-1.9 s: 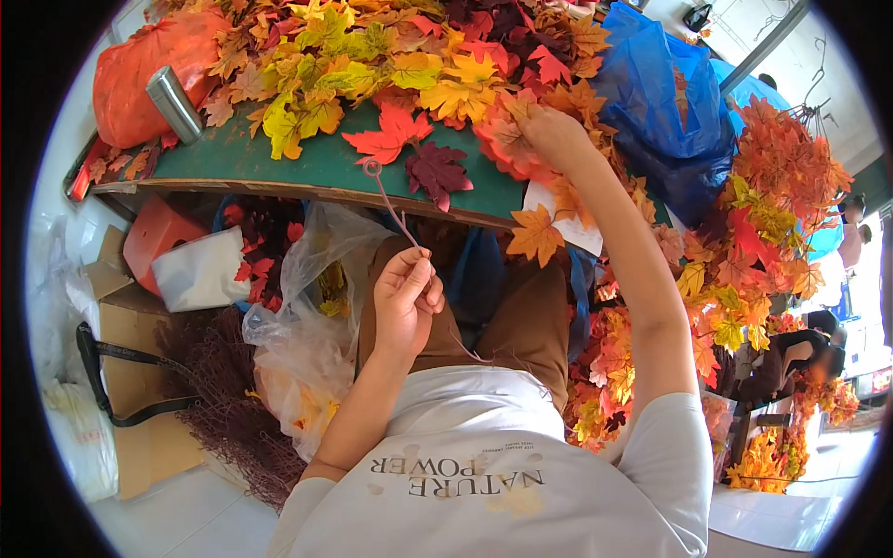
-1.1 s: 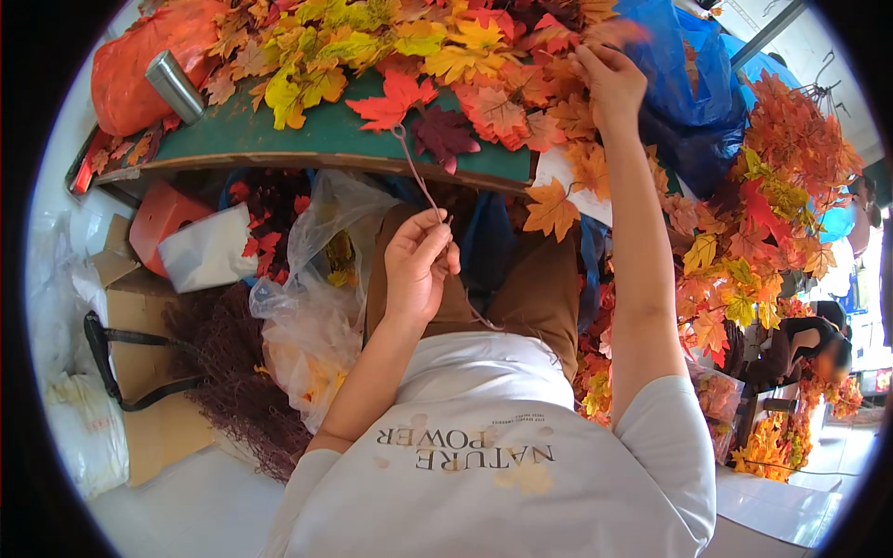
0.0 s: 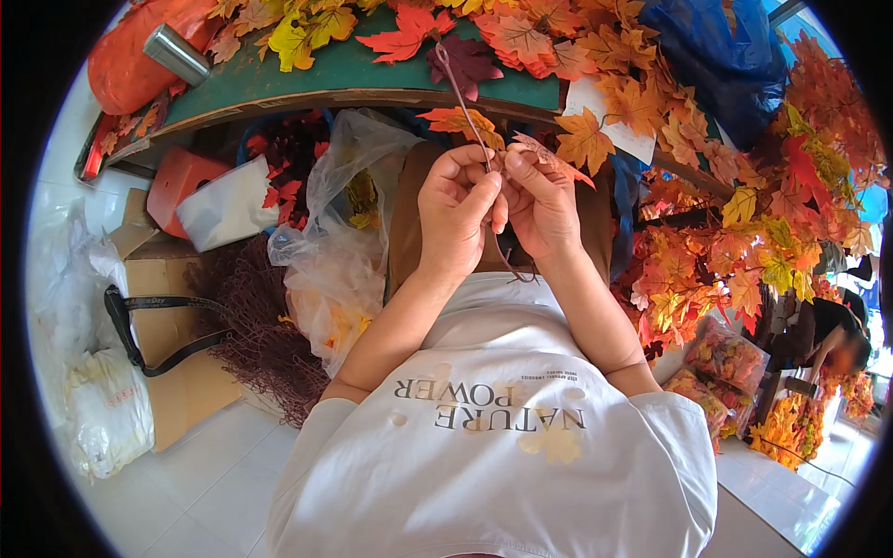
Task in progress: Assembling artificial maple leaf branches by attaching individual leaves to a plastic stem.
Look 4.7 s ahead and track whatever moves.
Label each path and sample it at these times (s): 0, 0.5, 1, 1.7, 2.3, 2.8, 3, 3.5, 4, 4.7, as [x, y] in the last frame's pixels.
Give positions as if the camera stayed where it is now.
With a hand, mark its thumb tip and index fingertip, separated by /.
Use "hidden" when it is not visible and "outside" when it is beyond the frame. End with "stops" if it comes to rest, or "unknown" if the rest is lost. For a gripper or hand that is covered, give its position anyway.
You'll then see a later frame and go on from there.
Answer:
brown plastic branch stem: [490, 173] [498, 170] [500, 176] [436, 156] [394, 144] [385, 129] [374, 126] [410, 130] [361, 133] [379, 154]
coral and orange leaf pair: [508, 142] [523, 140] [527, 140] [413, 103] [340, 119] [351, 95] [338, 101] [373, 97] [306, 105] [303, 134]
yellow-green leaf pair: hidden hidden hidden hidden hidden hidden hidden outside [398, 47] [379, 94]
left hand: [496, 175]/[491, 155] [502, 174]/[502, 158] [486, 169]/[499, 159] [433, 153]/[443, 147] [377, 142]/[386, 127] [385, 134]/[389, 118] [378, 134]/[380, 117] [415, 136]/[416, 117] [358, 134]/[358, 117] [365, 128]/[366, 120]
right hand: [515, 156]/[512, 147] [516, 165]/[519, 152] [513, 161]/[520, 151] [589, 127]/[596, 87] [591, 78]/[611, 70] outside outside outside outside/[432, 0] outside

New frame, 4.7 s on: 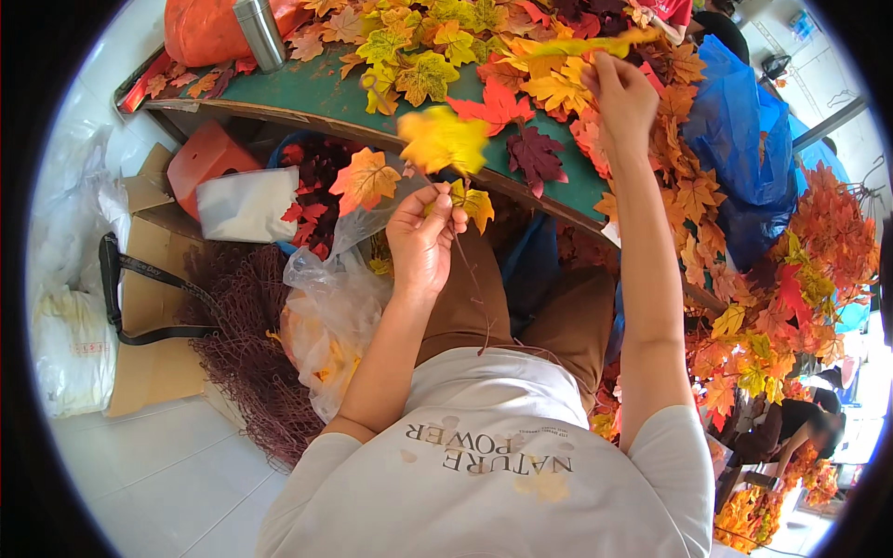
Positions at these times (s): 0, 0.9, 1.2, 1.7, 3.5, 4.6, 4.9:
brown plastic branch stem: [449, 223] [544, 259] [581, 301] [578, 308] [571, 308] [583, 307] [596, 311]
coral and orange leaf pair: [384, 179] [527, 174] [558, 249] [545, 263] [542, 259] [586, 248] [593, 247]
yellow-green leaf pair: [586, 46] [617, 230] [617, 258] [609, 267] [602, 275] [624, 289] [635, 291]
yellow-green leaf pair: [452, 160] [542, 124] stops
left hand: [444, 195]/[446, 187] [552, 263]/[558, 239] [585, 303]/[592, 275] [588, 311]/[589, 288] [581, 312]/[582, 291] [588, 312]/[594, 294] [588, 317]/[594, 299]
right hand: [596, 55]/[587, 63] [634, 265]/[629, 253] [608, 290]/[593, 277] [602, 297]/[584, 294] [593, 298]/[581, 300] [601, 310]/[590, 310] [602, 313]/[592, 313]

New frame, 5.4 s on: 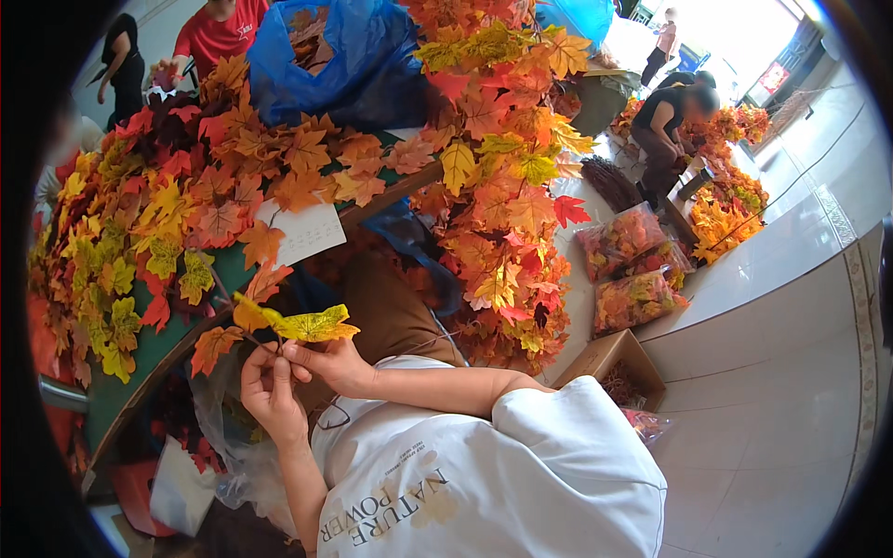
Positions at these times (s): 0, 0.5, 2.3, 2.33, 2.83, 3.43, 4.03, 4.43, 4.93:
brown plastic branch stem: [276, 357] [296, 384] [221, 415] [221, 413] [232, 409] [239, 377] [270, 383] [269, 368] [271, 367]
coral and orange leaf pair: [240, 318] [218, 347] [125, 422] [125, 414] [125, 386] [170, 302] [196, 285] [203, 288] [210, 289]
yellow-green leaf pair: [290, 322] [281, 340] [171, 453] [170, 448] [167, 434] [179, 384] [207, 363] stops
orange-brown leaf pair: [272, 230] [272, 230] [272, 230] [272, 230] [268, 229] [227, 311] [262, 330] [270, 329] [273, 330]
left hand: [281, 356]/[275, 344] [260, 359]/[255, 349] [178, 417]/[174, 414] [181, 414]/[177, 410] [187, 404]/[182, 397] [227, 370]/[218, 357] [257, 366]/[243, 353] stops
right hand: [288, 343]/[289, 351] [283, 355]/[273, 345] [276, 201]/[264, 196] [279, 204]/[265, 198] [284, 213]/[274, 212] [237, 310]/[234, 292] [264, 330]/[264, 327] [270, 332]/[270, 336] [270, 337]/[270, 336]

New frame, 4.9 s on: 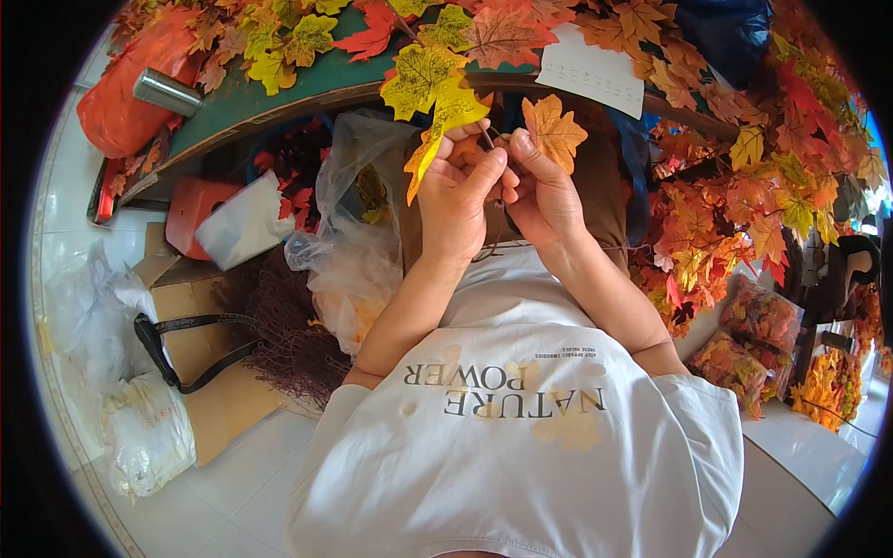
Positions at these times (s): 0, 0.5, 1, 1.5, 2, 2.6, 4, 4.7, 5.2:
brown plastic branch stem: [500, 165] [501, 166] [504, 172] [515, 172] [535, 184] [528, 185] [529, 176] [528, 174] [519, 187]
coral and orange leaf pair: [500, 42] [503, 44] [523, 41] [531, 57] [559, 68] [569, 76] [610, 105] [604, 113] [598, 108]
yellow-green leaf pair: [437, 109] [440, 108] [446, 109] [445, 112] [479, 118] [489, 116] [521, 109] [515, 106] [504, 118]
orange-brown leaf pair: [530, 133] [532, 133] [537, 131] [563, 141] [582, 146] [572, 145] [580, 152] [578, 139] [566, 150]
left hand: [503, 152]/[487, 124] [504, 153]/[489, 126] [506, 155]/[493, 123] [513, 156]/[502, 133] [539, 175]/[533, 146] [540, 179]/[529, 149] [534, 177]/[537, 160] [529, 171]/[534, 150] [522, 177]/[519, 149]
right hand: [521, 136]/[516, 135] [520, 139]/[517, 140] [530, 135]/[532, 132] [544, 154]/[538, 142] [568, 158]/[557, 142] [554, 162]/[542, 152] [550, 167]/[548, 157] [551, 161]/[560, 145] [533, 170]/[533, 155]

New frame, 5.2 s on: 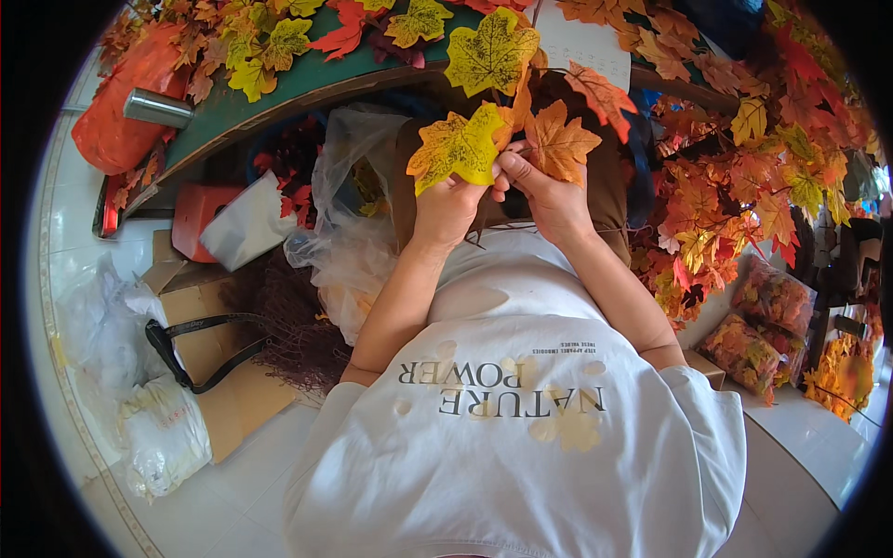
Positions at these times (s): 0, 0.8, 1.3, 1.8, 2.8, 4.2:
brown plastic branch stem: [495, 174] [401, 111] [391, 135] [419, 178] [391, 160] [435, 140]
coral and orange leaf pair: [575, 84] [218, 131] [305, 122] [333, 176] [308, 136] [310, 157]
yellow-green leaf pair: [474, 103] [254, 186] [319, 188] [366, 191] [341, 103] [347, 119]
orange-brown leaf pair: [544, 131] [285, 111] [341, 135] [352, 162] [282, 125] [316, 111]
red-orange leaf pair: hidden hidden hidden hidden outside [445, 84]
left hand: [497, 163]/[493, 135] [370, 131]/[366, 108] [386, 136]/[395, 132] [402, 169]/[399, 167] [355, 135]/[352, 111] [438, 134]/[424, 104]
right hand: [508, 155]/[509, 140] [430, 118]/[421, 103] [423, 148]/[389, 121] [381, 59]/[363, 39] outside [465, 112]/[458, 99]

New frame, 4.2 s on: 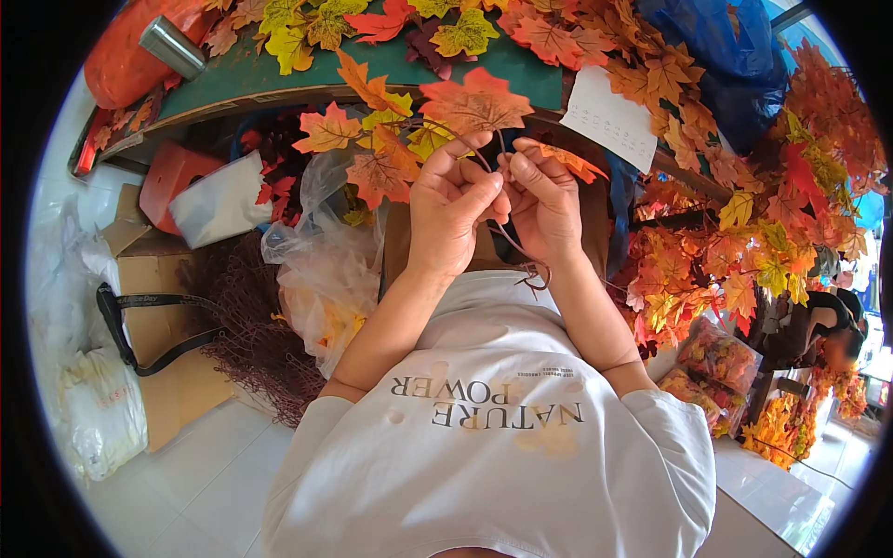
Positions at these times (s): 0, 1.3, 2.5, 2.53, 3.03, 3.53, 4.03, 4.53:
brown plastic branch stem: [491, 179] [487, 178] [449, 178] [449, 175] [447, 172] [444, 174] [456, 169] [461, 179]
coral and orange leaf pair: [356, 156] [360, 159] [364, 179] [364, 177] hidden hidden hidden hidden
yellow-green leaf pair: [407, 128] [411, 123] [335, 145] [338, 142] [337, 135] [332, 138] [346, 117] [343, 110]
yellow-green leaf pair: [453, 22] [453, 22] [453, 22] [453, 22] [453, 22] [453, 22] [453, 22] [473, 108]
orange-brown leaf pair: [377, 109] [365, 122] [367, 131] [370, 129] [370, 125] [362, 123] hidden hidden
red-orange leaf pair: [509, 126] [517, 142] [388, 163] [387, 162] [383, 156] [380, 156] [387, 143] [388, 140]
golden yellow leaf pair: outside outside outside outside outside outside outside [450, 71]
left hand: [499, 175]/[487, 139] [486, 164]/[482, 143] [425, 152]/[434, 147] [427, 151]/[436, 148] [430, 151]/[436, 147] [428, 148]/[436, 146] [448, 150]/[451, 136] [458, 151]/[455, 132]
right hand: [521, 159]/[515, 144] [510, 167]/[502, 152] [434, 25]/[430, 10] [427, 22]/[424, 6] [462, 25]/[460, 21] outside outside [480, 107]/[482, 105]

